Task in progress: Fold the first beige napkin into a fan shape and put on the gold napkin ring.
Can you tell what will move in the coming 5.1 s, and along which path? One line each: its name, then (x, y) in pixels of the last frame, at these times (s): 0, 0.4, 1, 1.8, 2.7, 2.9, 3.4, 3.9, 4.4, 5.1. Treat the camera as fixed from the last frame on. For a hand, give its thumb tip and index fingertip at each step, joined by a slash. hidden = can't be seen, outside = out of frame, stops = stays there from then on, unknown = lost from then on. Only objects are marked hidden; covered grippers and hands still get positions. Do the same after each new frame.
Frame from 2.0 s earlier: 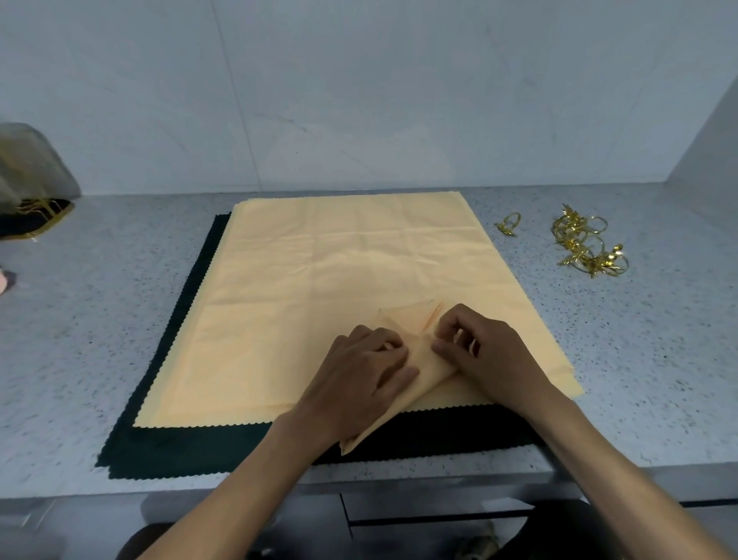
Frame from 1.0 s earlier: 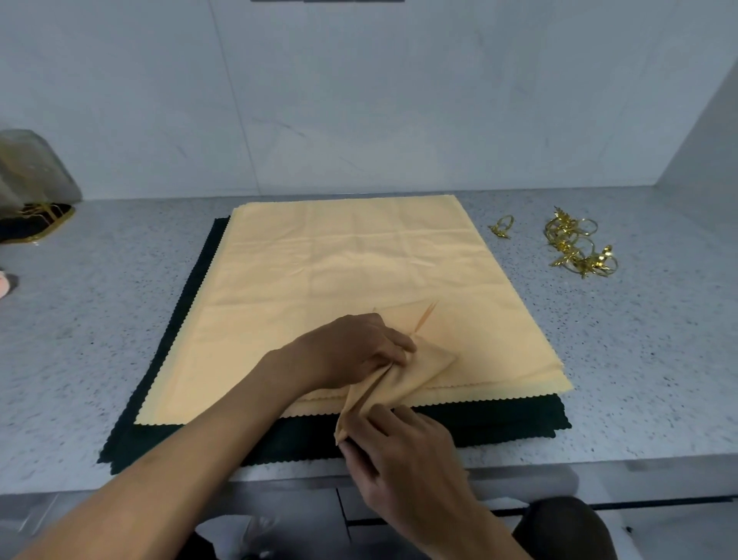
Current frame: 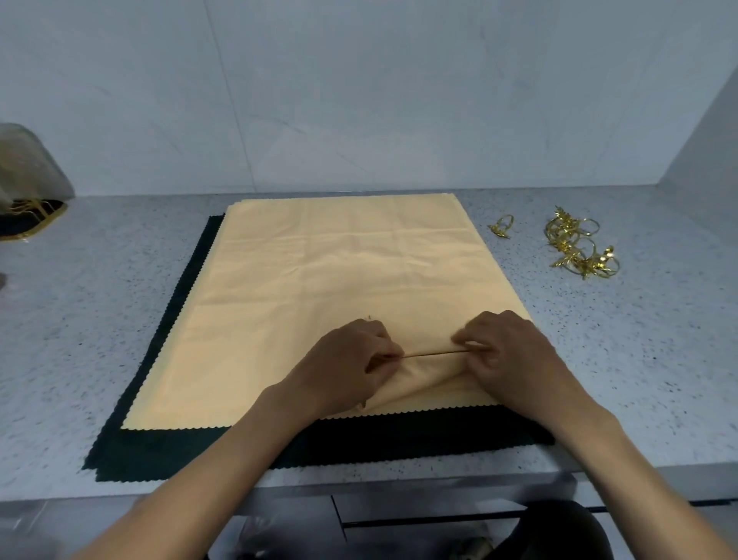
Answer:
beige cloth napkin: (413, 360) (403, 362) (399, 363) (396, 358) (395, 348) (386, 356) (399, 362) (399, 364) (396, 362) (400, 349)
left hand: (400, 360)/(406, 355) (379, 358)/(384, 353) (365, 390)/(385, 352) (356, 370)/(378, 354) (374, 351)/(374, 354) (374, 356)/(375, 354) (408, 361)/(411, 317) (396, 376)/(392, 323) (381, 381)/(391, 361) (367, 333)/(369, 299)
right hand: (468, 357)/(454, 352) (436, 360)/(431, 362) (417, 355)/(416, 359) (408, 354)/(412, 358) (438, 334)/(440, 317) (400, 355)/(400, 315) (396, 369)/(389, 326) (428, 380)/(407, 353) (435, 373)/(414, 363) (439, 334)/(434, 333)

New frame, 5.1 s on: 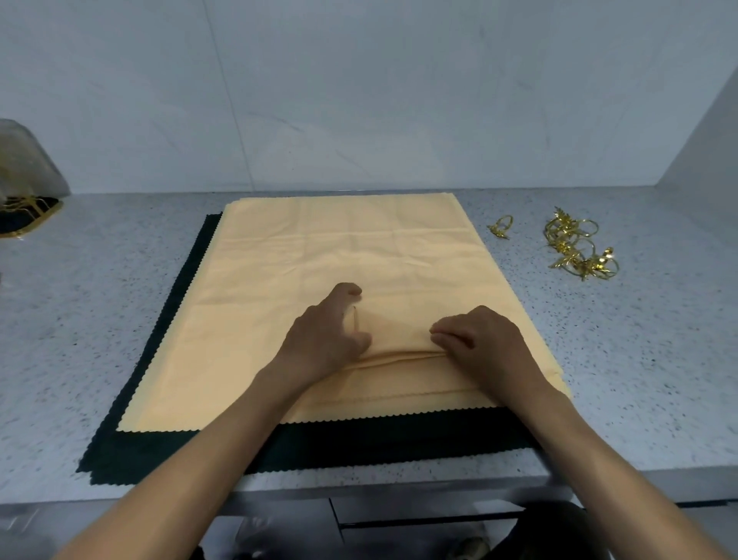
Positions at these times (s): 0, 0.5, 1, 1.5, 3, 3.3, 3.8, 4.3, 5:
beige cloth napkin: (399, 350) (405, 349) (412, 332) (400, 297) (370, 307) (385, 310) (383, 310) (379, 321) (367, 336)
gold leaf napkin ring: (500, 226) (500, 226) (500, 226) (500, 226) (474, 300) (452, 308) (437, 305) (429, 318) (393, 338)
left hand: (365, 334)/(368, 300) (380, 344)/(390, 327) (387, 319)/(391, 320) (385, 291)/(390, 292) (339, 323)/(349, 313) (363, 307)/(370, 305) (363, 305)/(358, 307) (366, 319)/(354, 320) (368, 340)/(365, 327)
right hand: (437, 335)/(432, 334) (441, 355)/(431, 330) (456, 338)/(463, 348) (486, 254)/(491, 215) (454, 273)/(469, 304) (426, 268)/(447, 308) (436, 332)/(430, 296) (422, 342)/(414, 307) (410, 351)/(406, 336)

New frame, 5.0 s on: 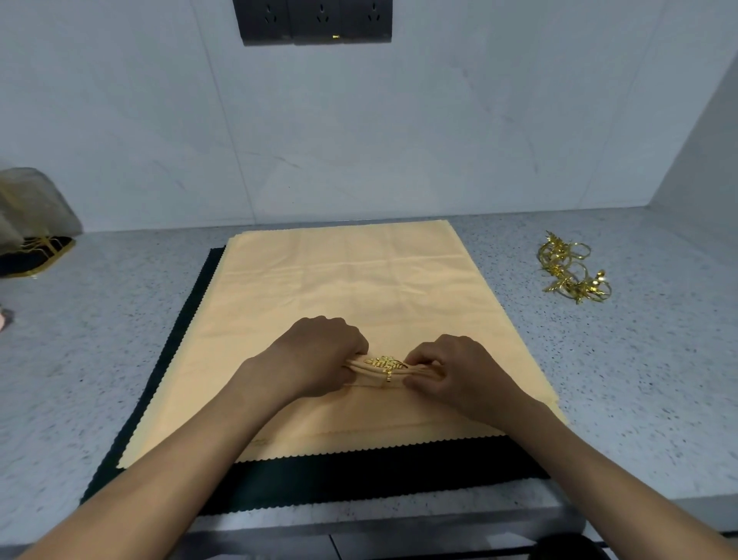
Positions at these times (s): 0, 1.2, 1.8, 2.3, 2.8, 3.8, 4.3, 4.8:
beige cloth napkin: (362, 366) (382, 359) (376, 356) (380, 364) (380, 371) (380, 369) (378, 367) (468, 292)
gold leaf napkin ring: (387, 367) (391, 374) (377, 369) (381, 381) (381, 389) (380, 387) (377, 383) (475, 307)
left hand: (363, 370)/(360, 357) (373, 379)/(372, 371) (358, 355)/(375, 312) (348, 371)/(345, 370) (349, 397)/(345, 397) (316, 329)/(318, 325) (351, 387)/(352, 388) (411, 344)/(410, 325)
right hand: (404, 380)/(401, 365) (386, 405)/(401, 418) (387, 356)/(378, 319) (421, 375)/(423, 374) (426, 403)/(425, 397) (445, 324)/(447, 325) (353, 384)/(403, 412) (466, 301)/(487, 318)

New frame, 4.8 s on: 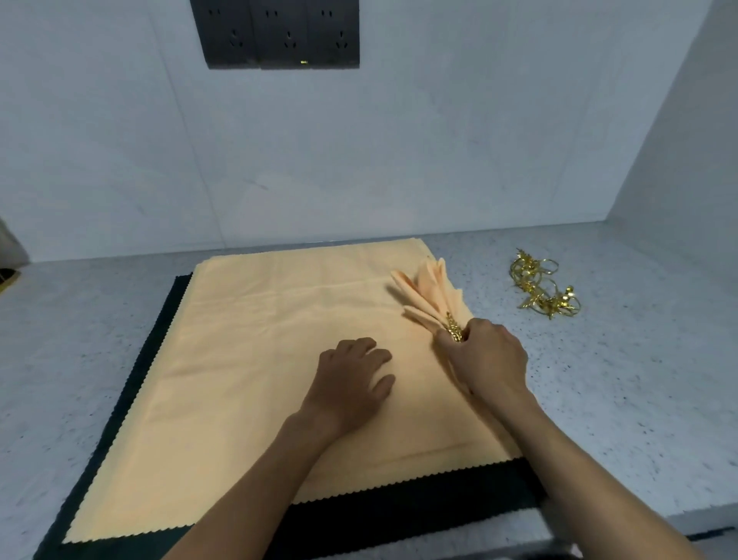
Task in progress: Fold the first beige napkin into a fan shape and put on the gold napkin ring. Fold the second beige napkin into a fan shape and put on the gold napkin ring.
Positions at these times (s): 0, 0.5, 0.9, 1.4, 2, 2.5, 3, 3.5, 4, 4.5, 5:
beige cloth napkin: (446, 314) (455, 247) stops
gold leaf napkin ring: (454, 329) (459, 257) stops
beige cloth napkin: (317, 352) (317, 352) (317, 352) (317, 352) (317, 346) (317, 345) (315, 339) (319, 423) (324, 378) (318, 412) (334, 401)
left hand: (393, 371)/(391, 350) (391, 347)/(392, 325) (391, 351)/(389, 328) (365, 480)/(375, 426) (351, 445)/(344, 446) (350, 465)/(348, 449) (313, 420)/(319, 422) outside/(128, 523) (277, 463)/(299, 423) (270, 505)/(268, 501) (225, 384)/(213, 373)
right hand: (445, 323)/(466, 339) (451, 255)/(474, 264) (451, 305)/(462, 295) (400, 414)/(400, 381) (405, 455)/(391, 426) (401, 426)/(410, 418) (427, 409)/(403, 390) (503, 516)/(544, 507) (420, 449)/(397, 406) (426, 481)/(420, 475) (446, 372)/(447, 361)

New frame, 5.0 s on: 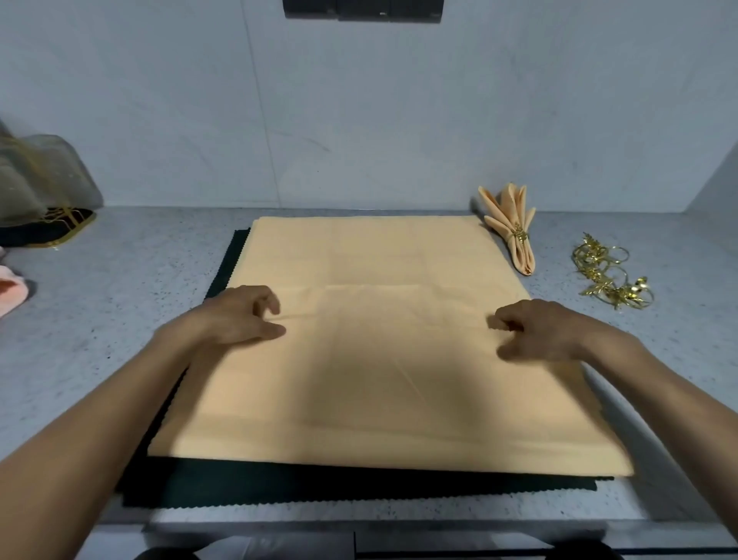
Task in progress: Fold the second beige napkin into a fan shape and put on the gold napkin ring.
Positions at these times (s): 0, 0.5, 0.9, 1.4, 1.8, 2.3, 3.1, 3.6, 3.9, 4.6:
beige cloth napkin: (386, 364) (376, 353) (374, 352) (373, 352) (379, 352) (379, 352) (379, 352) (391, 351) (388, 351) (387, 360)
left hand: (284, 335)/(273, 323) (243, 302)/(246, 292) (245, 291)/(235, 294) (245, 289)/(235, 293) (281, 314)/(277, 311) (306, 413)/(291, 361) (269, 352)/(256, 347) (254, 305)/(259, 288) (262, 289)/(260, 290) (249, 439)/(254, 414)
right hand: (503, 349)/(506, 338) (485, 296)/(481, 293) (482, 288)/(484, 289) (480, 284)/(483, 285) (476, 297)/(483, 281) (435, 399)/(444, 354) (344, 393)/(349, 340) (338, 385)/(347, 344) (332, 386)/(344, 338) (377, 379)/(360, 379)

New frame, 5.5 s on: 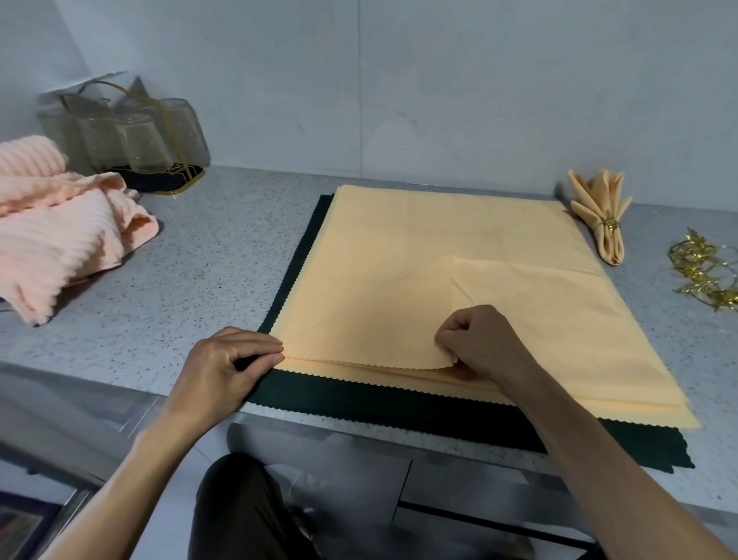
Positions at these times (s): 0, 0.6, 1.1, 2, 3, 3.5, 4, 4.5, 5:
beige cloth napkin: (464, 323) (464, 320) (460, 318) (449, 323) (467, 325) (460, 324) stops
left hand: (280, 361)/(284, 350) (367, 323)/(362, 308) (410, 347)/(396, 296) (429, 348)/(400, 295) (446, 352)/(435, 307) (451, 355)/(444, 314) (469, 379)/(482, 341) (466, 381)/(481, 343) (459, 369)/(477, 353)
right hand: (448, 338)/(440, 345) (441, 347)/(435, 349) (371, 309)/(378, 286) (561, 296)/(562, 265) (502, 345)/(499, 339) (487, 373)/(476, 366) (471, 300)/(476, 272) (534, 347)/(547, 312) (587, 360)/(584, 344)

